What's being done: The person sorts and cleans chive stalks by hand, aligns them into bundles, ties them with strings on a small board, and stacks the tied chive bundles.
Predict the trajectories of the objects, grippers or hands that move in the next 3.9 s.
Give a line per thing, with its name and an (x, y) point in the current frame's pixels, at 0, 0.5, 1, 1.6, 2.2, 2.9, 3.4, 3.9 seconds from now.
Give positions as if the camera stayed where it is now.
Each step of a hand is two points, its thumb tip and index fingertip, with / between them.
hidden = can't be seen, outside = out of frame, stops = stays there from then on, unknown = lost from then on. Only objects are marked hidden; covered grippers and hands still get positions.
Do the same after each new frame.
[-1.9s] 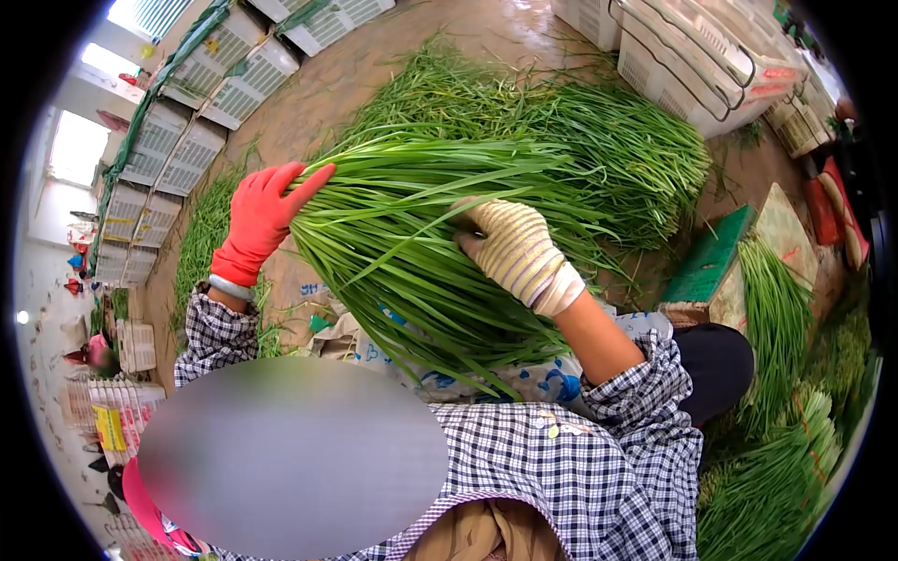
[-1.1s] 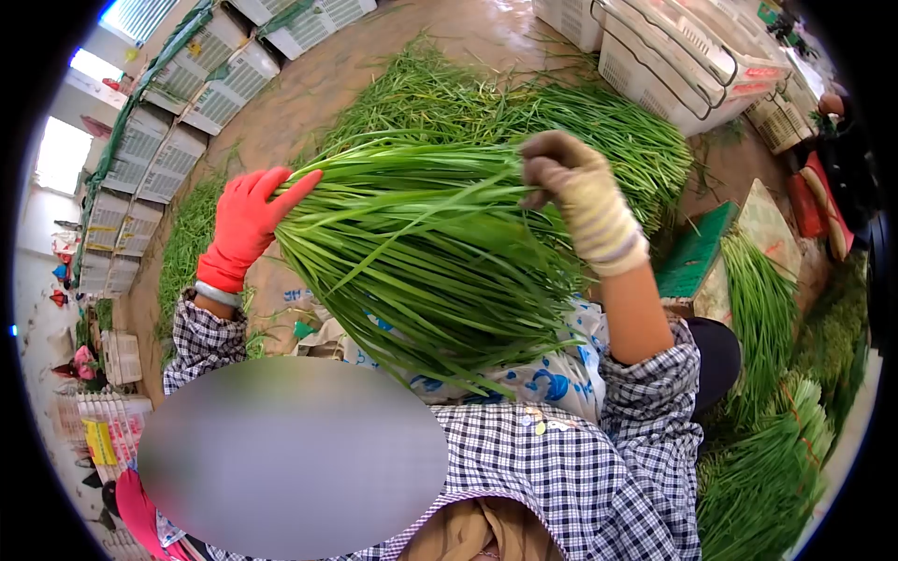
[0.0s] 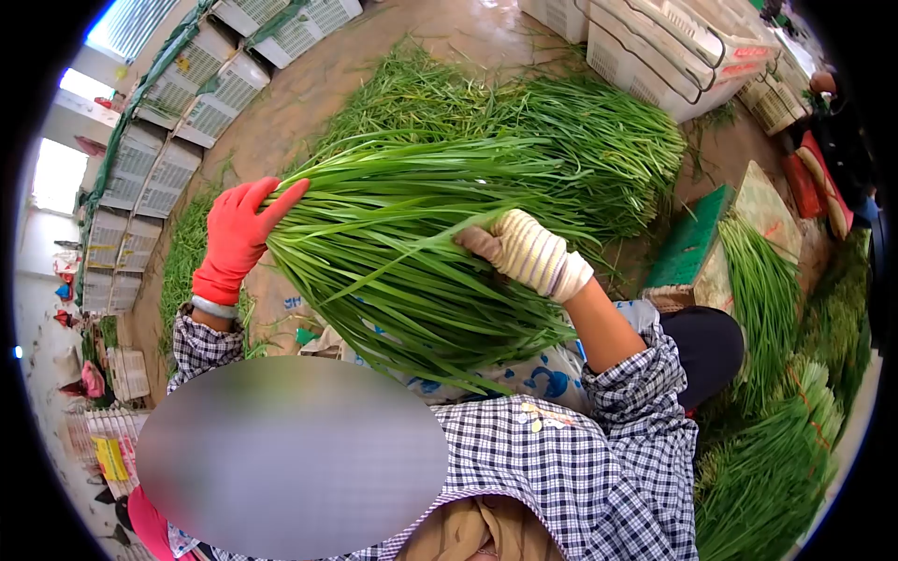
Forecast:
large bundle of green chives: (407, 238) (387, 239) (390, 244) (376, 252) (405, 273) (766, 183) (833, 276) (854, 327)
left hand: (261, 213)/(302, 178) (261, 213)/(306, 179) (260, 214)/(299, 180) (258, 216)/(301, 180) (292, 100)/(310, 80) unknown
right hand: (459, 244)/(452, 243) (424, 258)/(418, 248) (526, 282)/(520, 273) (421, 232)/(421, 228) (330, 231)/(347, 59) unknown

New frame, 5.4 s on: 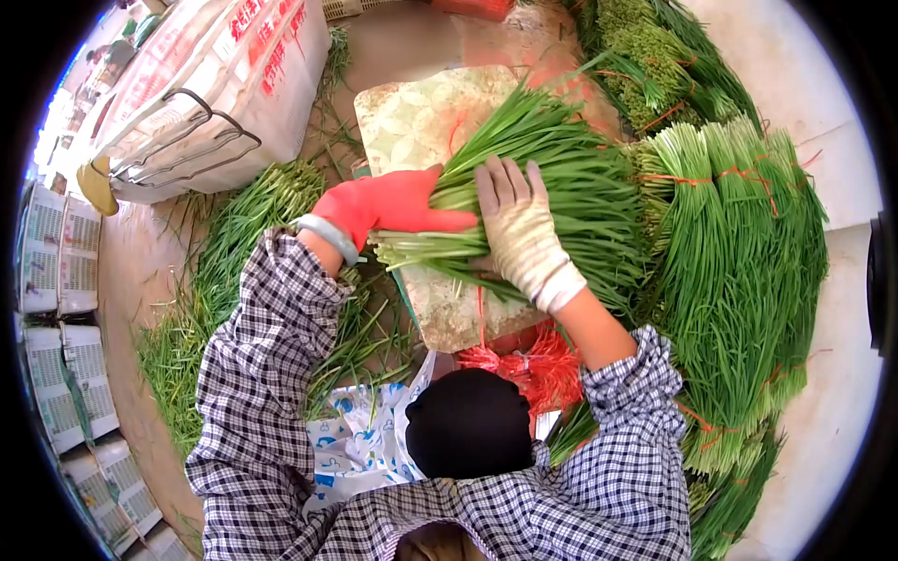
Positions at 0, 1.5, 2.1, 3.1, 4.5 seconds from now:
large bundle of green chives: (533, 189) (516, 194) (535, 191) (542, 190) (556, 204)
red tying string: (480, 309) (480, 276) (474, 210) (482, 214) (484, 222)
left hand: (462, 217)/(442, 175) (444, 249)/(438, 159) (439, 246)/(448, 188) (452, 170)/(449, 165) (479, 256)/(451, 166)
right hand: (475, 252)/(482, 167) (487, 309)/(485, 301) (458, 170)/(464, 166) (463, 177)/(470, 172) (484, 197)/(487, 200)

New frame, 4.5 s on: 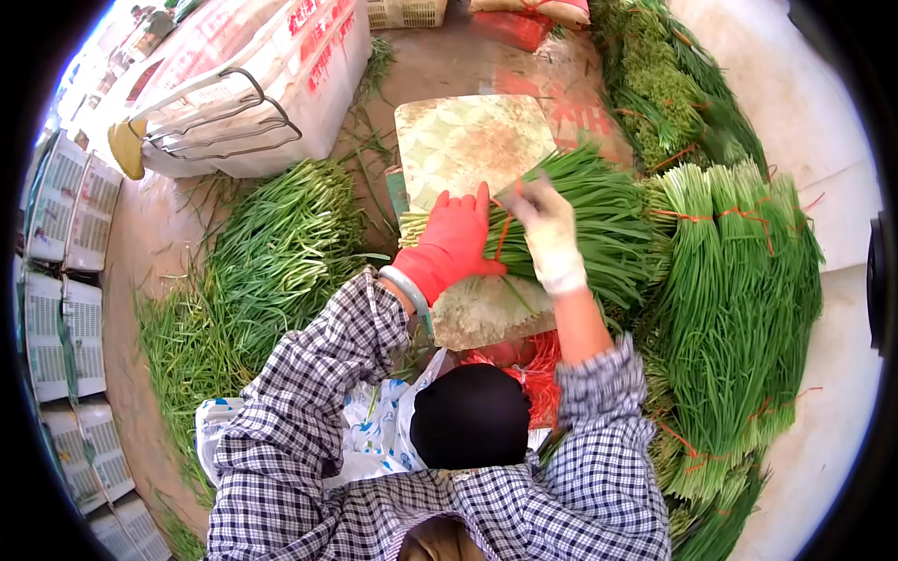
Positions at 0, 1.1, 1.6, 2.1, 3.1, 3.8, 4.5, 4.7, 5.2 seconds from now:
large bundle of green chives: (568, 224) (627, 129) (603, 125) (552, 226) (527, 222) (535, 225) (557, 230) (655, 235) (675, 329)
red tying string: (502, 236) (522, 212) hidden hidden (478, 273) (475, 279) (447, 299) (451, 321) (617, 313)
left hand: (495, 263)/(480, 181) (511, 162)/(529, 107) (479, 170)/(476, 123) (536, 241)/(515, 185) (488, 274)/(490, 200) (491, 275)/(495, 202) (517, 354)/(591, 256) (572, 428)/(719, 379) outside
right hand: (507, 210)/(510, 213) (521, 239)/(546, 189) (466, 237)/(481, 198) (500, 271)/(500, 251) (562, 279)/(555, 267) (656, 304)/(648, 296) (615, 322)/(582, 271) (669, 428)/(663, 346) (709, 493)/(719, 428)

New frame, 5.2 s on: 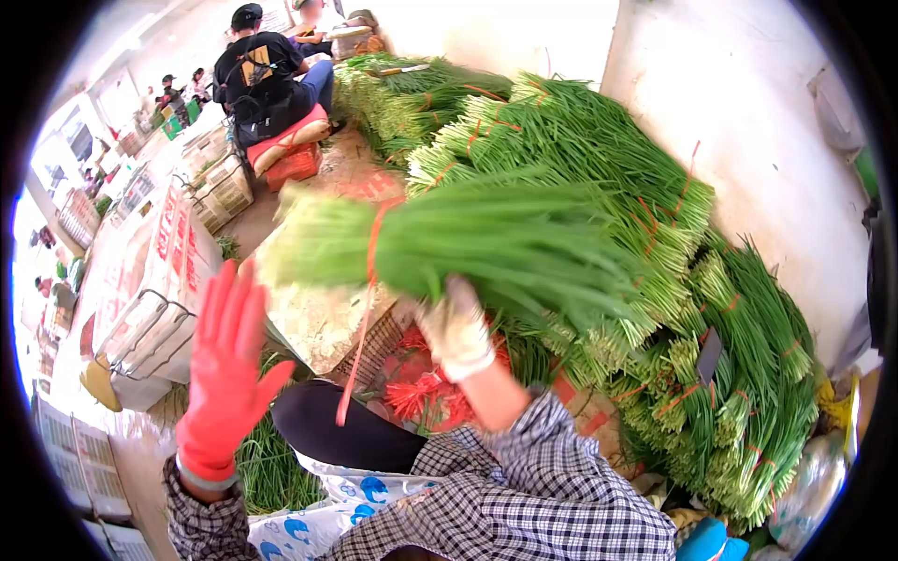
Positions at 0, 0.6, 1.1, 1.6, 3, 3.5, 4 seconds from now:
large bundle of green chives: (456, 241) (494, 212) (494, 212) (494, 212) hidden hidden hidden
red tying string: (372, 266) (432, 186) (432, 186) (432, 186) hidden hidden hidden
red tying string: hidden hidden hidden (467, 335) (336, 273) (316, 256) (316, 256)
few loose chive stalks: hidden hidden hidden hidden (286, 427) (330, 439) (255, 429)
left hand: (278, 371)/(266, 282) (218, 501)/(186, 473) (227, 520)/(207, 508) (226, 519)/(206, 506) (287, 444)/(277, 425) (325, 454)/(322, 449) (264, 445)/(267, 435)
right hand: (458, 271)/(434, 238) (487, 271)/(486, 271) (441, 331)/(451, 331) (452, 335)/(456, 333) (284, 267)/(288, 242) (279, 323)/(263, 309) (260, 401)/(253, 393)

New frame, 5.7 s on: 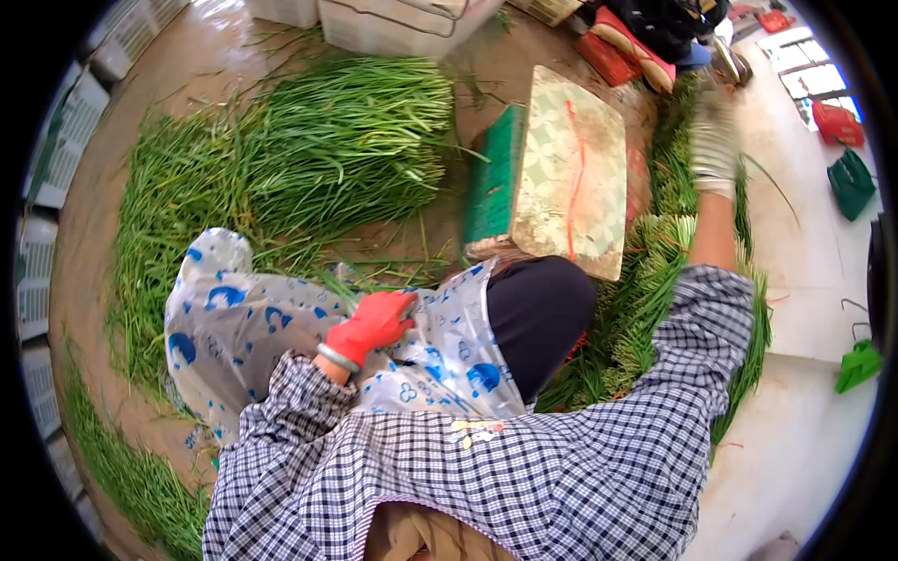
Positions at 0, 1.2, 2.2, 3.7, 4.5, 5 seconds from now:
few loose chive stalks: (744, 154) (582, 169) stops
handful of green chives: hidden (387, 76) (399, 83) (335, 43) (370, 200) (382, 252)
left hand: (413, 325)/(414, 300) (360, 116)/(328, 85) (386, 98)/(396, 77) (335, 56)/(336, 24) (338, 181)/(377, 162) (355, 246)/(404, 230)
right hand: (713, 97)/(711, 83) (502, 148)/(509, 107) (509, 139)/(508, 109) (301, 65)/(331, 15) (375, 225)/(360, 156) (380, 256)/(374, 225)

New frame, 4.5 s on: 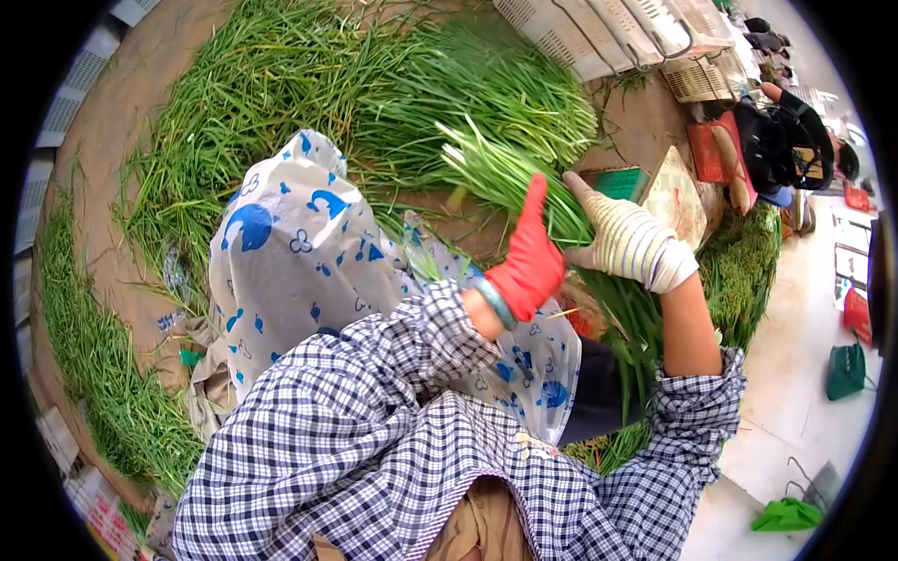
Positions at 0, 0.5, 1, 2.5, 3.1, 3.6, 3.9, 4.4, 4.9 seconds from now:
handful of green chives: (561, 217) (493, 243) (539, 259) (528, 261) (507, 251) (507, 254) (497, 235) (529, 260) (496, 243)
left hand: (538, 179)/(575, 182) (466, 223)/(514, 230) (547, 265)/(557, 267) (495, 321)/(515, 278) (501, 311)/(517, 270) (498, 320)/(517, 274) (501, 296)/(513, 256) (502, 301)/(508, 261) (486, 310)/(511, 270)
right hand: (570, 251)/(574, 172) (502, 253)/(501, 216) (610, 338)/(600, 315) (594, 236)/(584, 210) (809, 295)/(803, 268) (647, 241)/(666, 212) (612, 345)/(620, 341) (628, 199)/(634, 179) (583, 287)/(585, 275)

